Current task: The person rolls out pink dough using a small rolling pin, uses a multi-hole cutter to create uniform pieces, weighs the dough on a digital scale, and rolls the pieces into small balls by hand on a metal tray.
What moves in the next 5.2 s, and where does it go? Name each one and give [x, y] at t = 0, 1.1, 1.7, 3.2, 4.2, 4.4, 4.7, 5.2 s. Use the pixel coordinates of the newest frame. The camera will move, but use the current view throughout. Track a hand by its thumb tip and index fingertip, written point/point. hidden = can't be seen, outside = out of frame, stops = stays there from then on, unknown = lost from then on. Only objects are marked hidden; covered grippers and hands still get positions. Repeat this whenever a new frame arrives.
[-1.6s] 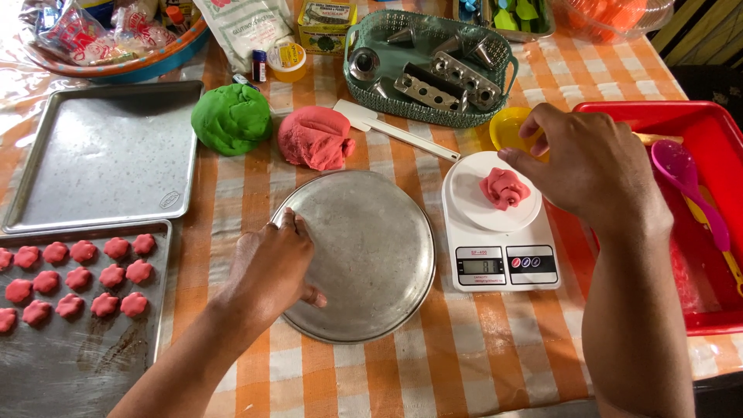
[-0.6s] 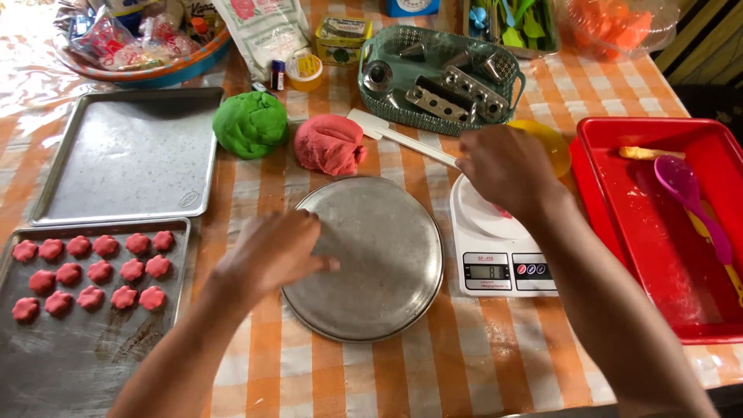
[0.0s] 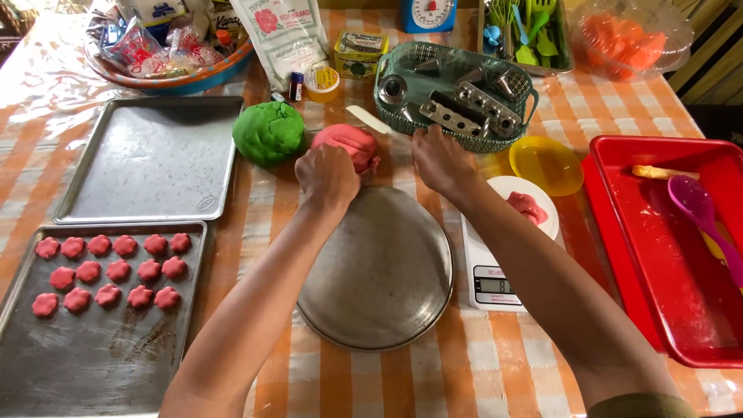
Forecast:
white plastic spatula: [395, 135] [323, 114] [344, 142] [357, 174] [435, 96] [515, 78] [563, 75] [572, 75]
small piece of pink dough: hidden hidden hidden [294, 177] [332, 160] [360, 159] [408, 156] [444, 169]
left hand: [363, 173]/[337, 166] [341, 183]/[329, 171] [338, 180]/[327, 177] [290, 185]/[291, 185] [330, 154]/[342, 148] [358, 132]/[335, 176] [413, 171]/[420, 155] [512, 176]/[500, 186]
right hand: [421, 161]/[423, 136] [343, 163]/[337, 163] [357, 150]/[363, 144] [383, 174]/[394, 174] [463, 134]/[448, 115] [518, 117]/[511, 105] [558, 101]/[549, 96] [566, 102]/[558, 93]

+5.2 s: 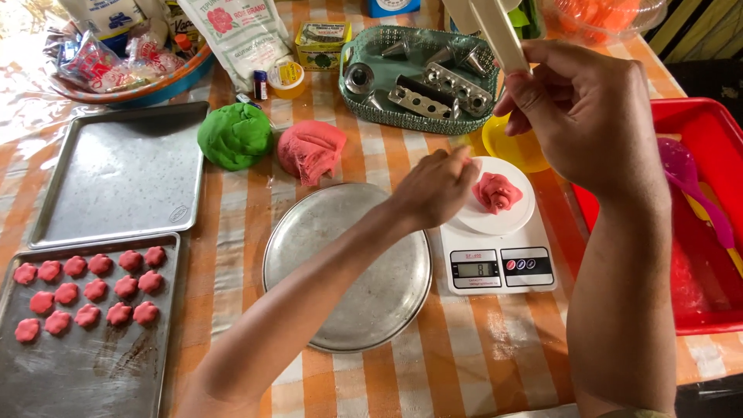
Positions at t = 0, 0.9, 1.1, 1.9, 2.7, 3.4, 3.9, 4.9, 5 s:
white plastic spatula: [506, 49] [495, 55] [496, 55] [493, 56] [493, 59] [486, 62] [484, 61] [478, 64] [477, 65]
small piece of pink dough: [409, 158] [471, 173] [467, 173] [468, 173] [468, 173] [472, 184] [473, 186] [478, 172] [479, 177]
left hand: [476, 158]/[470, 169] [467, 159]/[449, 169] [459, 152]/[444, 164] [464, 168]/[451, 162] [468, 194]/[466, 163] [455, 176]/[475, 174] [450, 184]/[487, 175] [478, 171]/[464, 188] [470, 172]/[480, 162]
right hand: [508, 78]/[501, 69] [503, 80]/[495, 66] [503, 79]/[493, 72] [502, 80]/[492, 62] [502, 81]/[494, 61] [496, 82]/[493, 96] [495, 84]/[491, 82] [493, 90]/[498, 60] [491, 89]/[497, 58]

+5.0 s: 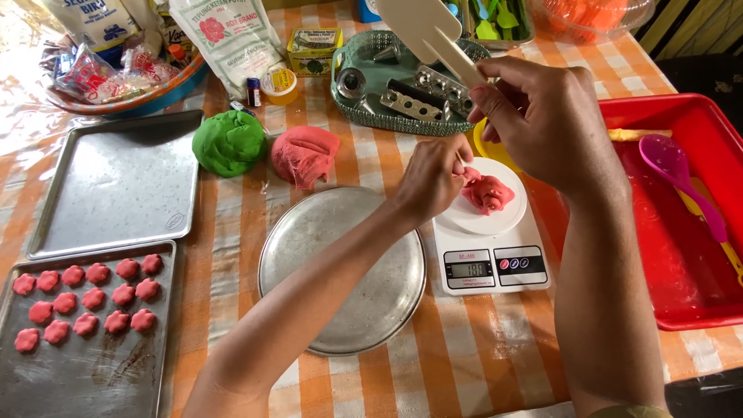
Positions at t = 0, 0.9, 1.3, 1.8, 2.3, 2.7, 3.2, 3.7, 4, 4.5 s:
white plastic spatula: [461, 67] [452, 71] [457, 70] [455, 71] [455, 73] [451, 73] [410, 93] [373, 130] [342, 119] [328, 145]
left hand: [461, 173]/[470, 162] [439, 191]/[460, 166] [445, 145]/[455, 153] [423, 154]/[448, 134] [382, 112]/[378, 120] [276, 154]/[283, 155] [303, 173]/[285, 121] [301, 150]/[298, 139] [281, 155]/[279, 146] [284, 151]/[285, 141]
right hand: [475, 91]/[480, 60] [470, 93]/[470, 69] [473, 91]/[479, 62] [473, 90]/[475, 66] [472, 93]/[477, 63] [468, 94]/[472, 65] [440, 111]/[435, 98] [403, 132]/[399, 136] [372, 129]/[363, 124] [376, 148]/[348, 145]

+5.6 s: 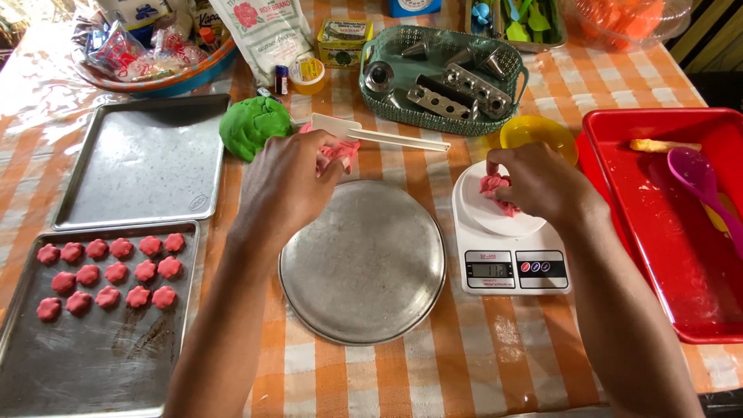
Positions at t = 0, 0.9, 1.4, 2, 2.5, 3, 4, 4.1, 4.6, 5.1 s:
medium portion of pink dough: [502, 194] [312, 156] [280, 167] [379, 176] [388, 186] [350, 177] [362, 186] [347, 167] [370, 182] [366, 182]
left hand: [335, 163]/[344, 148] [345, 126]/[345, 87] [282, 98]/[350, 149] [380, 158]/[405, 119] [380, 153]/[386, 107] [337, 117]/[360, 151] [346, 131]/[377, 121] [334, 135]/[370, 127] [389, 160]/[400, 169] [297, 130]/[361, 129]
right hand: [499, 196]/[494, 176] [400, 141]/[392, 138] [389, 135]/[370, 136] [399, 123]/[359, 122] [399, 136]/[383, 183] [405, 125]/[383, 120] [384, 141]/[369, 199] [355, 179]/[347, 148] [413, 119]/[359, 121] [406, 146]/[382, 175]

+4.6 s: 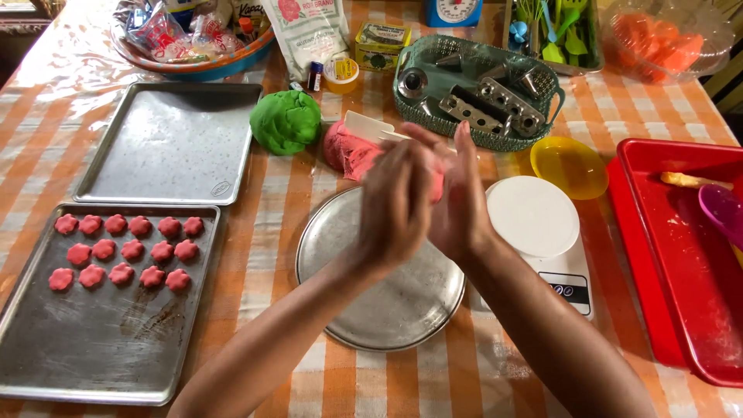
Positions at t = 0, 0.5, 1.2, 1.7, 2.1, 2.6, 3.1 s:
medium portion of pink dough: [432, 180] [423, 179] [426, 170] [391, 174] [421, 190] [428, 189] [416, 182]
left hand: [433, 161]/[441, 173] [338, 123]/[396, 129] [454, 167]/[438, 88] [363, 125]/[416, 146] [449, 158]/[419, 179] [372, 119]/[414, 141] [412, 135]/[436, 151]
right hand: [463, 122]/[401, 120] [453, 149]/[420, 177] [451, 132]/[419, 152] [458, 148]/[415, 108] [452, 123]/[402, 148] [449, 127]/[425, 191] [446, 127]/[415, 144]

